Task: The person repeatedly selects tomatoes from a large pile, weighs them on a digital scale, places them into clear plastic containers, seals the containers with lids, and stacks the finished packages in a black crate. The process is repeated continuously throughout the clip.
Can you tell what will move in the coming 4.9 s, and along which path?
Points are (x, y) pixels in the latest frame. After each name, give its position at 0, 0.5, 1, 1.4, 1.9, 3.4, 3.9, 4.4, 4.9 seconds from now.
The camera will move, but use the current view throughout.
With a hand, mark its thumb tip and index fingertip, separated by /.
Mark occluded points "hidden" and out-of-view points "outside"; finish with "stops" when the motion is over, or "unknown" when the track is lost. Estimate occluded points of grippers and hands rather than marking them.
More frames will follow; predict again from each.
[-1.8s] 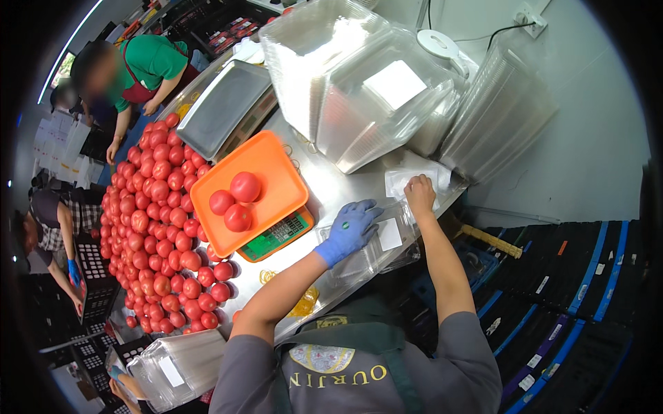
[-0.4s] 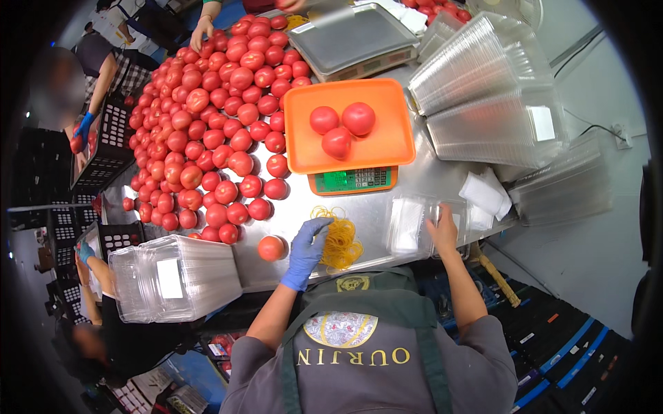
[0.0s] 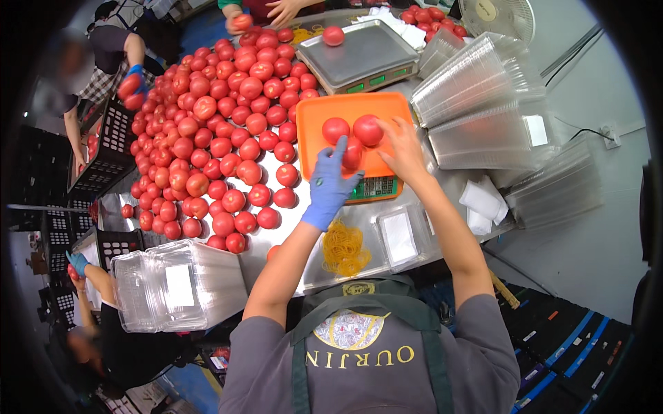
large red tomato: (368, 130) (415, 163) (429, 236) (413, 250) (407, 244) (395, 246) stops
red tomato: (350, 154) (362, 178) (400, 243) hidden hidden (392, 217) (399, 226) hidden hidden
red tomato: (336, 130) (336, 130) (336, 130) (336, 130) (336, 130) (336, 130) (336, 130) (346, 136) (420, 221)
left hand: (359, 173)/(344, 143) (361, 183)/(357, 158) (395, 253)/(408, 224) (398, 260)/(407, 235) (389, 244)/(398, 232) (403, 223)/(390, 203) (397, 237)/(403, 210) (399, 227)/(405, 223) (389, 235)/(396, 230)
right hand: (385, 153)/(384, 125) (437, 153)/(404, 151) (423, 236)/(426, 225) (404, 259)/(417, 240) (400, 252)/(414, 235) (393, 260)/(397, 235) (404, 242)/(407, 223) (347, 129)/(341, 123) (413, 216)/(418, 208)

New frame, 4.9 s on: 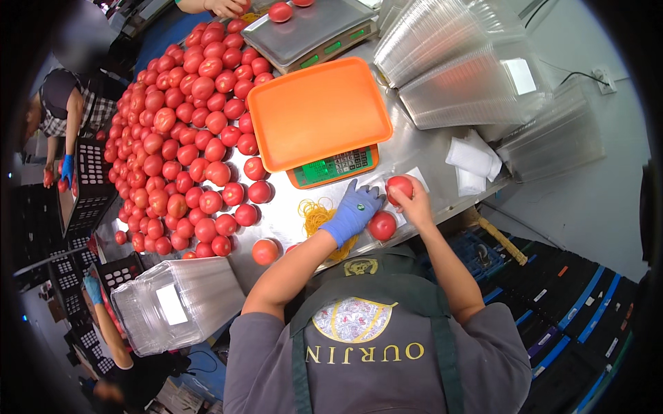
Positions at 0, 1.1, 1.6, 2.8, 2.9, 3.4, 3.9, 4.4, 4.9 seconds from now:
clear plastic clamshell container: (394, 204) (379, 212) (360, 213) (314, 262) (306, 268) (290, 331) (288, 349) (281, 355) (275, 359)
large red tomato: (382, 226) (382, 226) (366, 233) (327, 281) (321, 286) (300, 345) (295, 362) (295, 363) (286, 364)
red tomato: hidden (358, 203) (342, 198) (295, 242) (286, 249) (273, 312) (268, 331) (263, 345) (270, 357)
red tomato: (400, 189) (382, 195) (372, 193) (319, 239) (310, 246) (296, 313) (289, 331) (272, 339) (264, 349)
left hand: (371, 209)/(378, 202) (363, 208)/(361, 191) (355, 209)/(337, 189) (289, 271)/(297, 252) (278, 286)/(291, 264) (271, 335)/(278, 318) (268, 350)/(275, 335) (269, 351)/(270, 339) (270, 362)/(267, 349)
right hand: (391, 186)/(397, 175) (399, 229)/(413, 210) (385, 221)/(400, 218) (326, 217)/(317, 216) (323, 218)/(314, 218) (274, 285)/(269, 284) (256, 310)/(259, 310) (245, 334)/(246, 331) (268, 346)/(260, 335)

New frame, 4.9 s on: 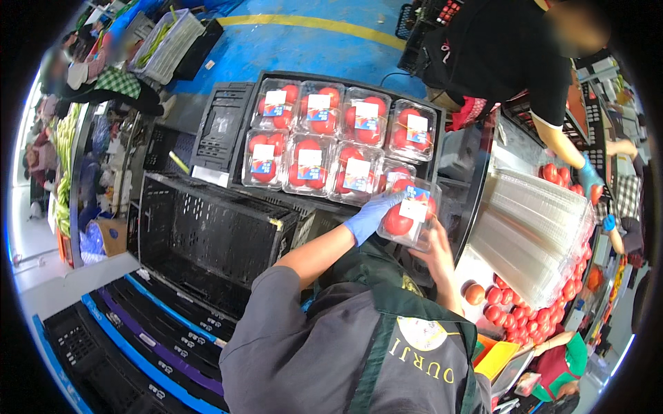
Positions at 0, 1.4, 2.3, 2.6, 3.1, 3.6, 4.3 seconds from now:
clear plastic clamshell container: (408, 211) (403, 187) (403, 187) hidden hidden hidden hidden
empty black plastic crate: (214, 244) (183, 259) (253, 147) (318, 129) (348, 136) (363, 134) (357, 139)
left hand: (404, 192)/(409, 192) (164, 259)/(157, 257) (331, 121)/(318, 92) (469, 156)/(462, 130) (219, 103)/(196, 79) (208, 119)/(203, 112) (197, 132)/(185, 121)
right hand: (432, 229)/(437, 216) (211, 265)/(205, 244) (361, 180)/(364, 157) (425, 190)/(418, 182) (460, 203)/(455, 190) (476, 186)/(483, 169) (458, 189)/(465, 173)

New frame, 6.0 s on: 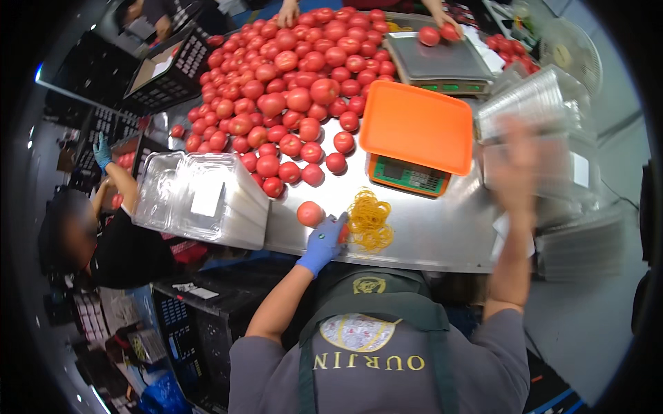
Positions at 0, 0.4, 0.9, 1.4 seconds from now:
red tomato: (341, 234) (332, 212) (331, 179) (413, 133)
left hand: (341, 244)/(343, 216) (327, 204)/(334, 195) (315, 166)/(327, 151) (407, 141)/(407, 110)
right hand: (460, 171)/(473, 135) (567, 109)/(567, 110) (571, 105)/(569, 110) (582, 109)/(583, 114)

